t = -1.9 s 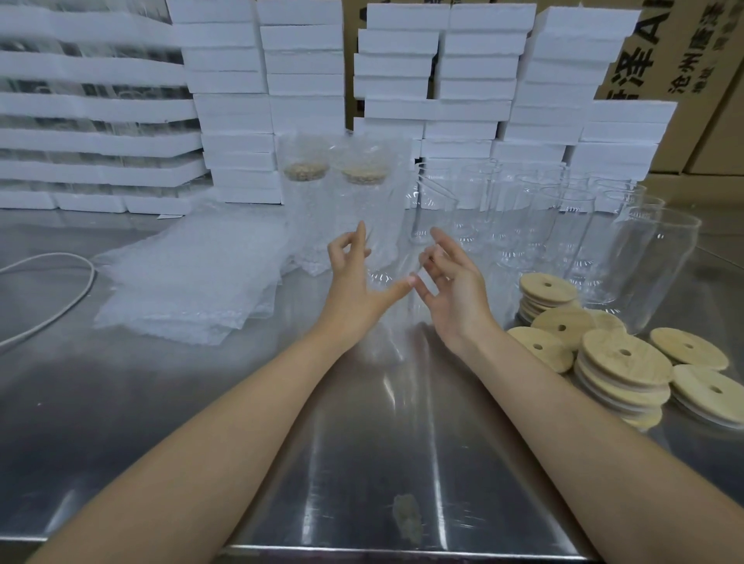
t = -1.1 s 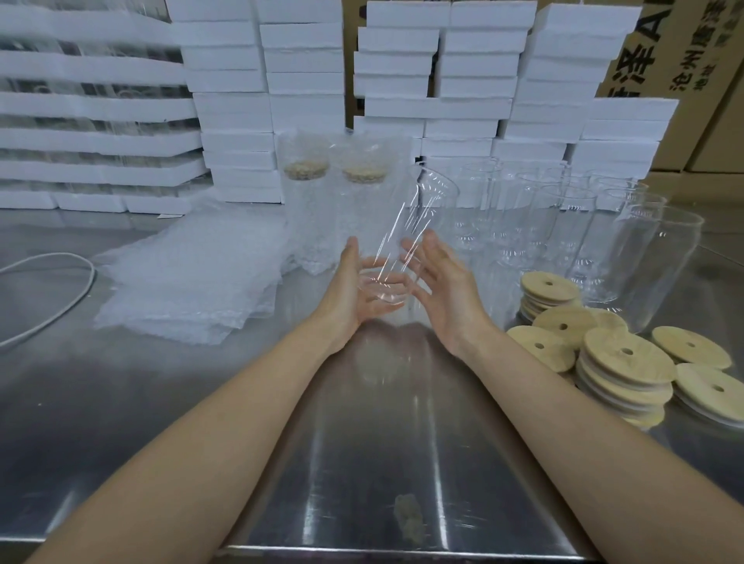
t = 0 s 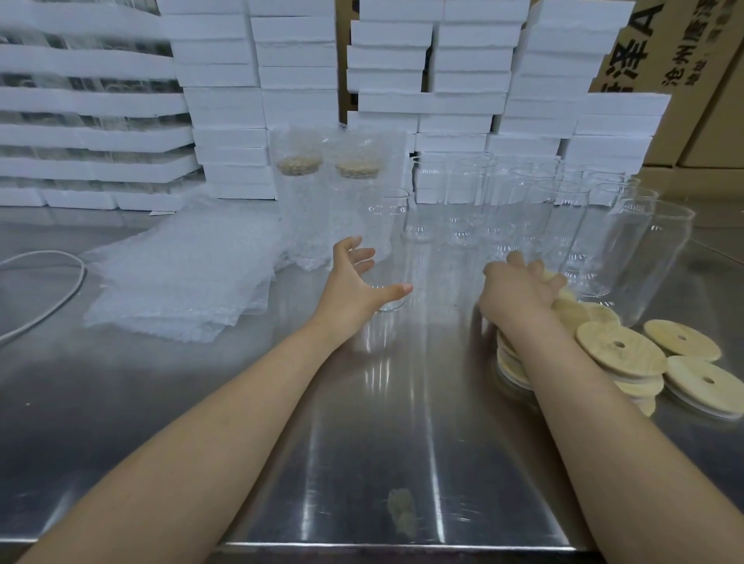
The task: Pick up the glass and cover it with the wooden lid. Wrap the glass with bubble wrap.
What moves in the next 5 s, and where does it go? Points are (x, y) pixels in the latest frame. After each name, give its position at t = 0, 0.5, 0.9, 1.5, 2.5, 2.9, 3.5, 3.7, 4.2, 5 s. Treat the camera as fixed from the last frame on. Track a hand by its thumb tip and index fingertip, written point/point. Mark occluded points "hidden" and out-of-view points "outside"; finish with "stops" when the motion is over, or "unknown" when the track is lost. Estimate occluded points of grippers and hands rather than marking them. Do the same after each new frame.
clear drinking glass: (382, 250) (382, 251) (383, 251) (380, 251) (418, 262) (411, 259) (410, 260) (409, 260) (446, 250) (454, 236)
round wooden lid: (550, 281) (450, 273) (433, 266) (453, 205) (434, 198) (415, 199) (413, 202) (413, 202) (457, 198) (513, 210)
bubble wrap pouch: (189, 262) (189, 262) (189, 262) (189, 262) (189, 262) (189, 262) (192, 246) (197, 255) (293, 293) (328, 293)
left hand: (409, 285)/(363, 238) (405, 283)/(360, 238) (406, 283)/(360, 239) (403, 280)/(356, 238) (435, 309)/(399, 239) (432, 302)/(396, 245) (225, 250)/(224, 255) (245, 238)/(245, 238) (385, 300)/(352, 295) (377, 289)/(382, 287)
right hand: (501, 297)/(490, 281) (466, 249)/(463, 224) (445, 254)/(435, 255) (470, 213)/(471, 205) (441, 194)/(435, 184) (387, 242)/(404, 198) (385, 256)/(426, 189) (385, 255)/(425, 189) (417, 241)/(463, 194) (463, 200)/(519, 215)

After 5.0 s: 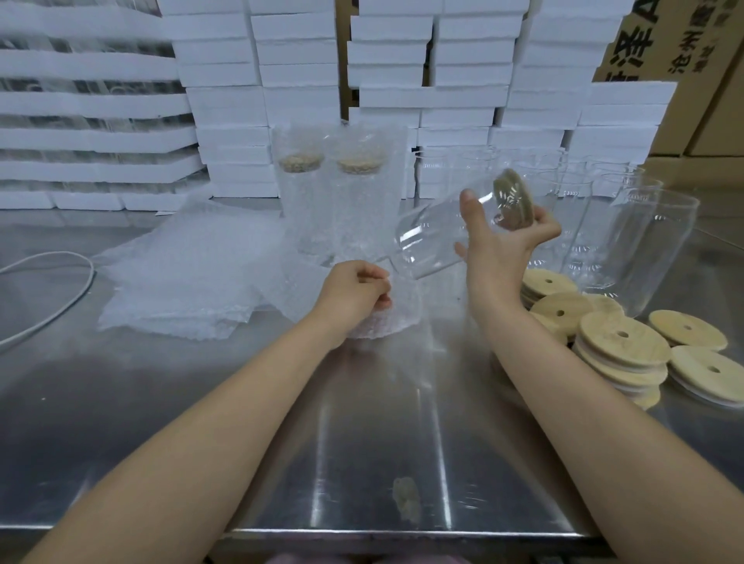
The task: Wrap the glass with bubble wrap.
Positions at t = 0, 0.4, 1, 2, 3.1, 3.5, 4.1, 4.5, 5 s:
clear drinking glass: (456, 229) (435, 249) (401, 243) (359, 224) (391, 255) (389, 256) (413, 245) (395, 269) (393, 269)
round wooden lid: (514, 201) (489, 221) (460, 228) (416, 215) (395, 199) (395, 200) (429, 182) (400, 202) (395, 205)
bubble wrap pouch: (331, 288) (339, 277) (337, 274) (357, 226) (390, 234) (387, 234) (408, 221) (392, 242) (388, 241)
left hand: (380, 284)/(385, 281) (384, 248)/(386, 241) (421, 277)/(444, 213) (366, 259)/(343, 184) (384, 268)/(385, 232) (349, 232)/(360, 228) (390, 262)/(411, 271) (358, 230)/(400, 249) (338, 185)/(349, 202)
right hand: (465, 194)/(521, 207) (437, 219)/(499, 230) (419, 223)/(465, 247) (413, 204)/(410, 231) (433, 233)/(425, 230) (389, 255)/(409, 210) (404, 236)/(411, 208) (388, 247)/(389, 221) (435, 204)/(409, 202)

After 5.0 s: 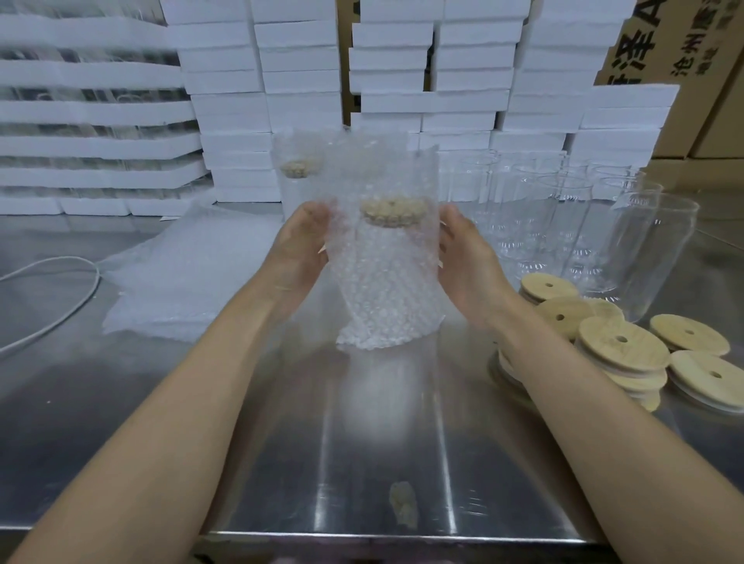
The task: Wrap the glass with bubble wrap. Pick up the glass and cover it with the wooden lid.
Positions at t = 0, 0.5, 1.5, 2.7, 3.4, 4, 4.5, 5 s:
clear drinking glass: (392, 273) (390, 269) (307, 238) stops
round wooden lid: (394, 210) (393, 210) (302, 185) stops
bubble wrap pouch: (386, 247) (389, 244) (307, 221) (299, 221) stops
clear drinking glass: hidden hidden (429, 197) (429, 197) (429, 197) (428, 201) (426, 200) (437, 225)
left hand: (336, 191)/(349, 208) (345, 199)/(352, 206) (339, 218)/(279, 191) (373, 277)/(376, 261) (388, 288)/(395, 282) (393, 289)/(397, 288) (391, 287)/(396, 289) (376, 267)/(375, 283)
right hand: (433, 209)/(408, 208) (436, 211)/(432, 213) (365, 276)/(350, 269) (392, 271)/(382, 263) (416, 231)/(447, 216) (405, 223)/(449, 217) (401, 222)/(445, 210) (407, 256)/(455, 243)

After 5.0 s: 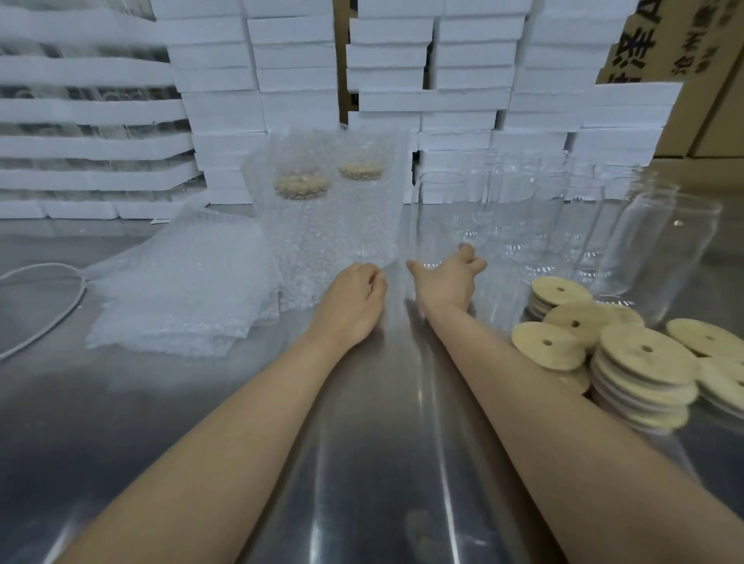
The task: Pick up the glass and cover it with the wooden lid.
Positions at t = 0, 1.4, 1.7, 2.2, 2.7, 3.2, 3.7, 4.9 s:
clear drinking glass: (442, 227) (425, 250) (437, 245) (416, 246) (396, 229) (402, 233) (411, 235) (408, 259)
left hand: (379, 272)/(378, 288) (377, 239)/(423, 270) (379, 241)/(407, 243) (436, 293)/(378, 217) (358, 233)/(397, 251) (342, 245)/(402, 266) (332, 237)/(388, 262) (371, 241)/(400, 240)
right hand: (411, 259)/(460, 245) (458, 220)/(411, 227) (470, 218)/(428, 217) (467, 222)/(434, 218) (432, 231)/(405, 233) (414, 234)/(403, 237) (387, 261)/(435, 207) (449, 221)/(389, 253)

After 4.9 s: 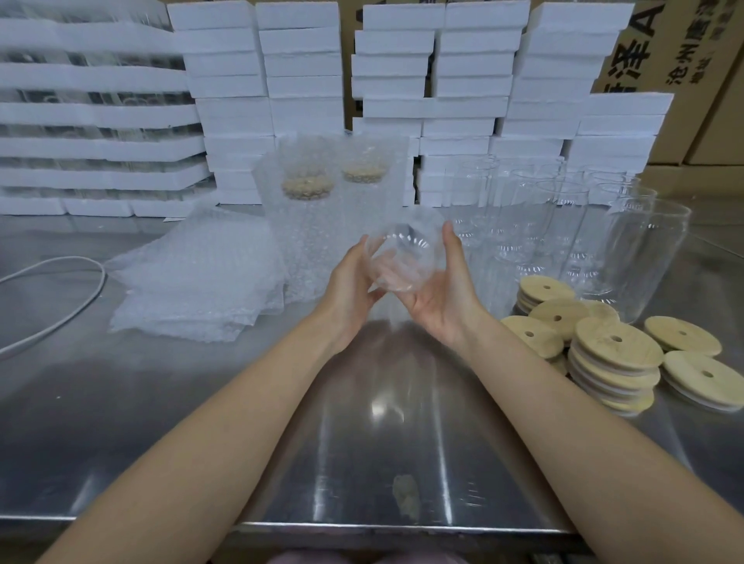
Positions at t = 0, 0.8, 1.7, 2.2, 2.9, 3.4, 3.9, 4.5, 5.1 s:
clear drinking glass: (403, 256) (406, 252) (388, 253) (385, 250) (405, 255) (419, 263) (431, 273) (418, 259) (434, 259)
round wooden lid: (534, 336) (534, 336) (503, 328) (454, 297) (491, 214) (458, 194) (436, 212) (420, 203) (437, 202)
bubble wrap pouch: (198, 270) (198, 270) (198, 270) (198, 270) (198, 270) (198, 270) (198, 270) (198, 263) (291, 274)
left hand: (369, 239)/(397, 239) (420, 271)/(370, 229) (396, 258)/(367, 245) (396, 262)/(358, 237) (411, 270)/(382, 243) (425, 282)/(403, 246) (432, 295)/(419, 261) (229, 263)/(219, 258) (342, 235)/(328, 250)
right hand: (441, 221)/(386, 250) (387, 243)/(418, 220) (457, 331)/(436, 281) (420, 292)/(430, 283) (502, 193)/(494, 196) (423, 225)/(473, 166) (405, 234)/(424, 205) (390, 258)/(439, 187) (405, 252)/(451, 186)

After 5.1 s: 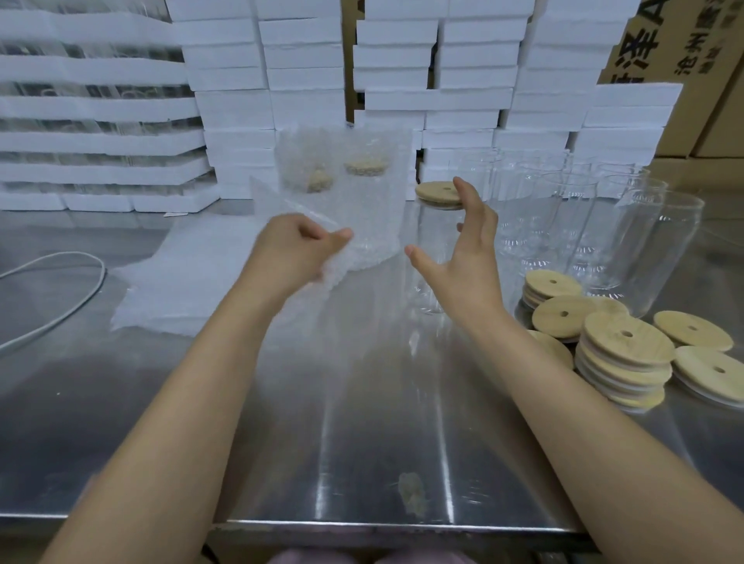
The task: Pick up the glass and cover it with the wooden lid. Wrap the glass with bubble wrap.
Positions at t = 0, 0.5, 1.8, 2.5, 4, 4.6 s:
clear drinking glass: (438, 252) (453, 249) (428, 248) (418, 246) (385, 226) (397, 247)
round wooden lid: (443, 193) (467, 189) (488, 223) (478, 236) (414, 184) (400, 180)
bubble wrap pouch: (293, 267) (331, 316) (339, 284) (342, 265) (389, 220) (398, 222)
left hand: (344, 228)/(331, 244) (417, 325)/(383, 318) (418, 291)/(405, 222) (383, 289)/(379, 212) (414, 268)/(354, 178) (388, 263)/(382, 226)
right hand: (409, 246)/(456, 177) (429, 237)/(481, 175) (441, 212)/(491, 229) (445, 208)/(458, 229) (426, 204)/(447, 203) (424, 212)/(413, 212)

